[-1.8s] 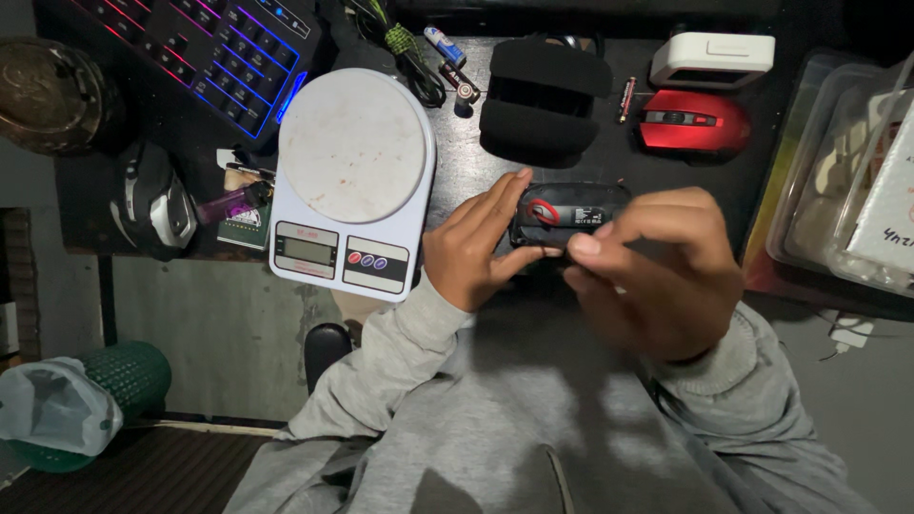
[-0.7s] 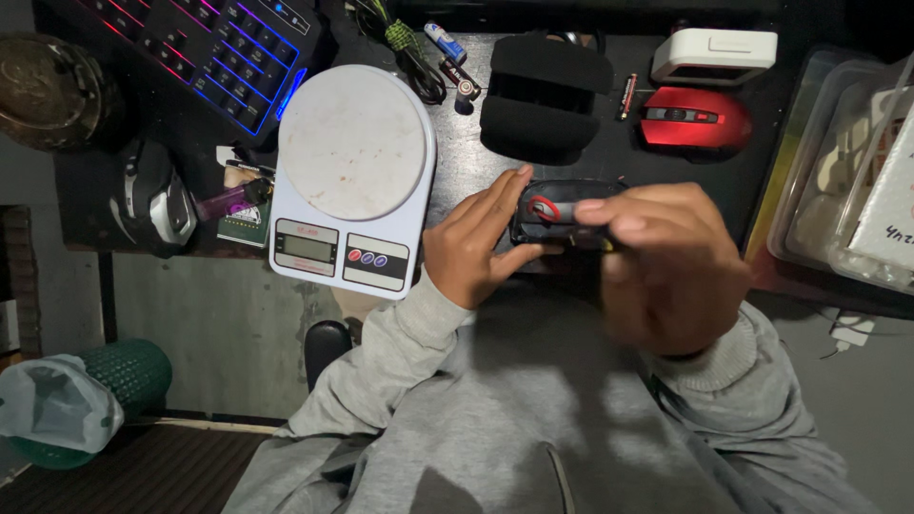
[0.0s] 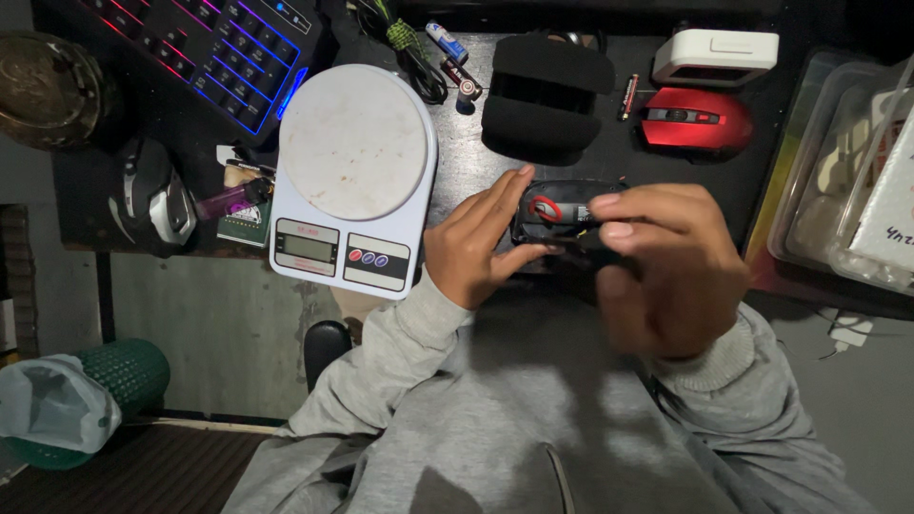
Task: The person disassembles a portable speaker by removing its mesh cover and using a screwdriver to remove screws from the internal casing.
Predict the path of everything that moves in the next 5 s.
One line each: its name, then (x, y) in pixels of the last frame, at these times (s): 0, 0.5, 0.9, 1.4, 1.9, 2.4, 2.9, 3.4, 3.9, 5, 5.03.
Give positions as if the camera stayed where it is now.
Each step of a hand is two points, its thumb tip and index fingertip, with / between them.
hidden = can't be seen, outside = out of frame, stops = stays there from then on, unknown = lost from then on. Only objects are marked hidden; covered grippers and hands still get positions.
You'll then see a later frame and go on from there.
black speaker panel with red loop: (571, 208) (573, 208) (575, 206) (577, 210) (577, 209) (575, 210) (574, 215) (576, 222) (652, 209) (643, 231) (639, 233)
small black and yellow screwdriver: (594, 240) (622, 235) (606, 253) (643, 242) (674, 234) (700, 227) hidden hidden hidden hidden hidden
left hand: (546, 250)/(524, 165) (555, 250)/(525, 165) (540, 246)/(524, 166) (529, 239)/(526, 167) (554, 247)/(524, 162) (554, 249)/(522, 163) (555, 251)/(527, 165) (548, 255)/(530, 170) (555, 253)/(526, 169) (577, 293)/(502, 194) (584, 302)/(509, 204)
right hand: (605, 249)/(618, 225) (652, 242)/(685, 215) (556, 244)/(591, 231) (534, 241)/(561, 234) (695, 192)/(700, 195) (666, 202)/(685, 206) (570, 243)/(582, 196) (576, 231)/(580, 196) (644, 203)/(664, 168) (665, 237)/(655, 246) (660, 239)/(649, 245)

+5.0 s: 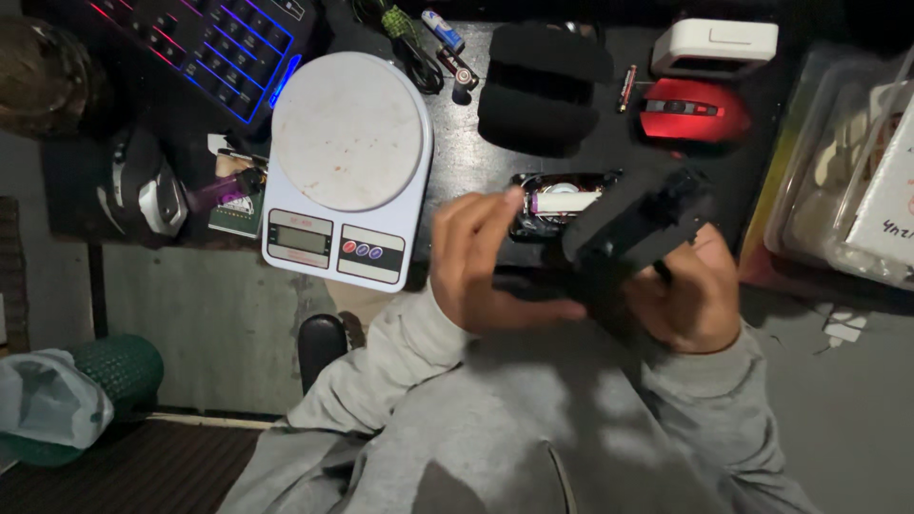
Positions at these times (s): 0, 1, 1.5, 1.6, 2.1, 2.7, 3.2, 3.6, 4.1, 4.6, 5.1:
black speaker panel with red loop: (638, 224) (643, 217) (673, 72) (649, 77) (624, 85) stops
white and purple cylindrical battery: (563, 203) (563, 203) (563, 203) (563, 203) (567, 206) (563, 215) (572, 215) (574, 212) (575, 207) (573, 210) (584, 228)
small black and yellow screwdriver: hidden (704, 283) (740, 132) (723, 125) (669, 131) (675, 125) (660, 254) (663, 256) (633, 246) (604, 237) (627, 249)
left hand: (582, 293)/(507, 192) (630, 268)/(597, 189) (563, 247)/(518, 170) (557, 252)/(511, 167) (537, 245)/(515, 167) (571, 285)/(536, 192) (547, 275)/(543, 216) (552, 273)/(543, 214) (553, 276)/(545, 217) (557, 276)/(549, 212) (555, 271)/(548, 207)
right hand: (659, 230)/(649, 237) (660, 251)/(658, 237) (700, 99)/(712, 65) (681, 97)/(699, 57) (640, 109)/(667, 66) (637, 108)/(663, 83) (609, 234)/(622, 184) (610, 231)/(623, 192) (564, 215)/(597, 204) (567, 215)/(596, 206) (582, 244)/(610, 216)

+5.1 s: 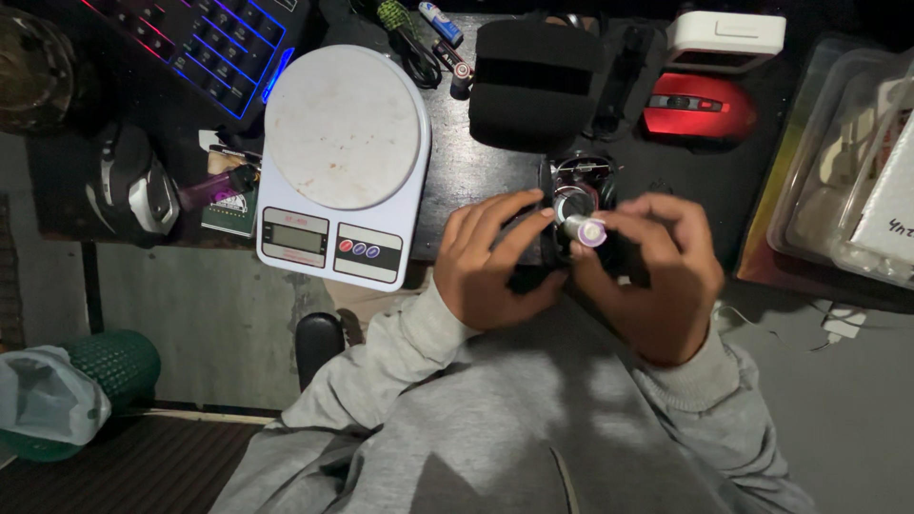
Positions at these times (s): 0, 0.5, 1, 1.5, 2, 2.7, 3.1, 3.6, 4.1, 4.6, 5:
black portable speaker body: (577, 208) (579, 218) (579, 218) (579, 218) (585, 222) (583, 220) (577, 227) (579, 222) (577, 220) (556, 237) (547, 223)
white and purple cylindrical battery: (584, 230) (591, 233) (574, 218) (523, 220) (491, 226) (489, 221) (483, 241) (487, 244) (491, 246) (507, 266) (518, 269)
small black and yellow screwdriver: (629, 250) (653, 262) (646, 265) hidden hidden hidden hidden hidden hidden hidden hidden
left hand: (555, 273)/(547, 208) (579, 279)/(583, 216) (561, 248)/(560, 198) (521, 237)/(511, 203) (514, 241)/(510, 216) (493, 216)/(509, 226) (487, 218)/(501, 235) (483, 220)/(507, 234) (499, 233)/(507, 221) (515, 263)/(513, 196) (524, 258)/(517, 194)
right hand: (583, 245)/(611, 217) (601, 227)/(621, 223) (597, 225)/(599, 222) (633, 224)/(646, 207) (611, 234)/(626, 213) (611, 229)/(624, 212) (608, 231)/(620, 220) (609, 217)/(621, 199) (610, 209)/(623, 199) (590, 256)/(614, 253) (589, 236)/(619, 221)

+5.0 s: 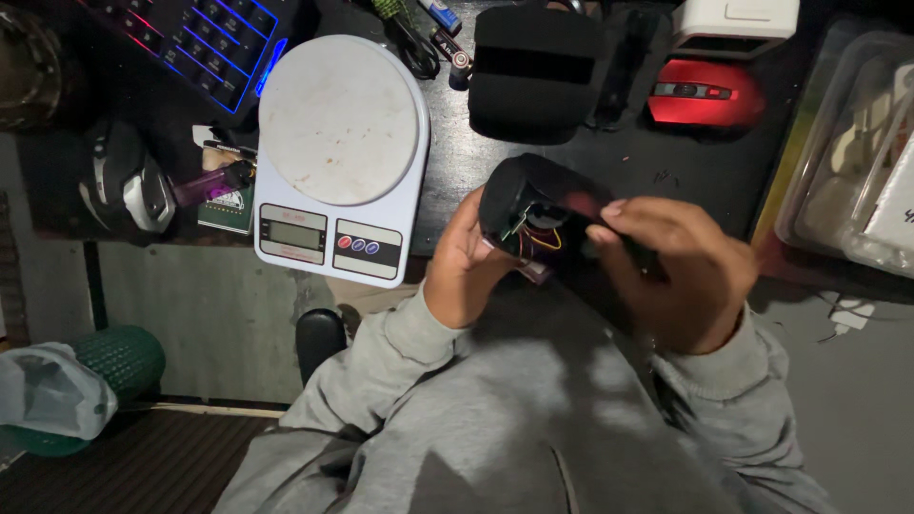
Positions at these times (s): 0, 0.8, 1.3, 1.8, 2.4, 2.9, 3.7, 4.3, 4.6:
black portable speaker body: (546, 216) (560, 213) (566, 210) (562, 209) (541, 176) (535, 176) (543, 181) stops
white and purple cylindrical battery: (517, 261) hidden hidden (552, 265) (539, 238) (532, 235) (535, 239) (522, 240) (515, 239)
left hand: (523, 250)/(516, 184) (548, 266)/(509, 166) (552, 261)/(515, 159) (543, 257)/(513, 155) (520, 230)/(490, 142) (523, 229)/(474, 148) (529, 230)/(487, 152) (523, 226)/(490, 152) (521, 228)/(474, 153)
right hand: (589, 227)/(620, 212) (573, 258)/(577, 231) (570, 235)/(588, 215) (570, 228)/(586, 208) (569, 262)/(587, 246) (580, 258)/(572, 247) (568, 256)/(585, 247) (547, 262)/(569, 243) (542, 258)/(548, 235)

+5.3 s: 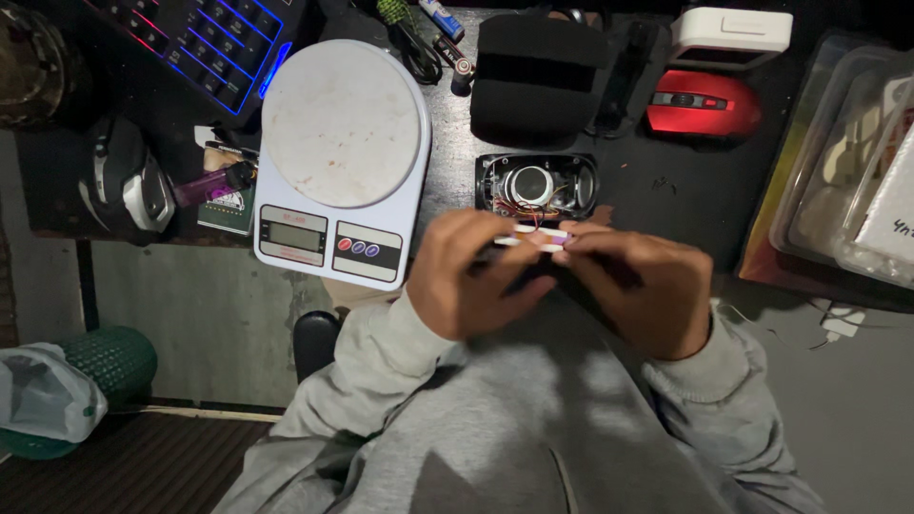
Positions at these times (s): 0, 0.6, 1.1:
left hand: (536, 258)/(527, 225) (518, 248)/(539, 232) (527, 248)/(533, 234)
right hand: (561, 257)/(575, 241) (573, 204)/(581, 188) (465, 48)/(476, 28)

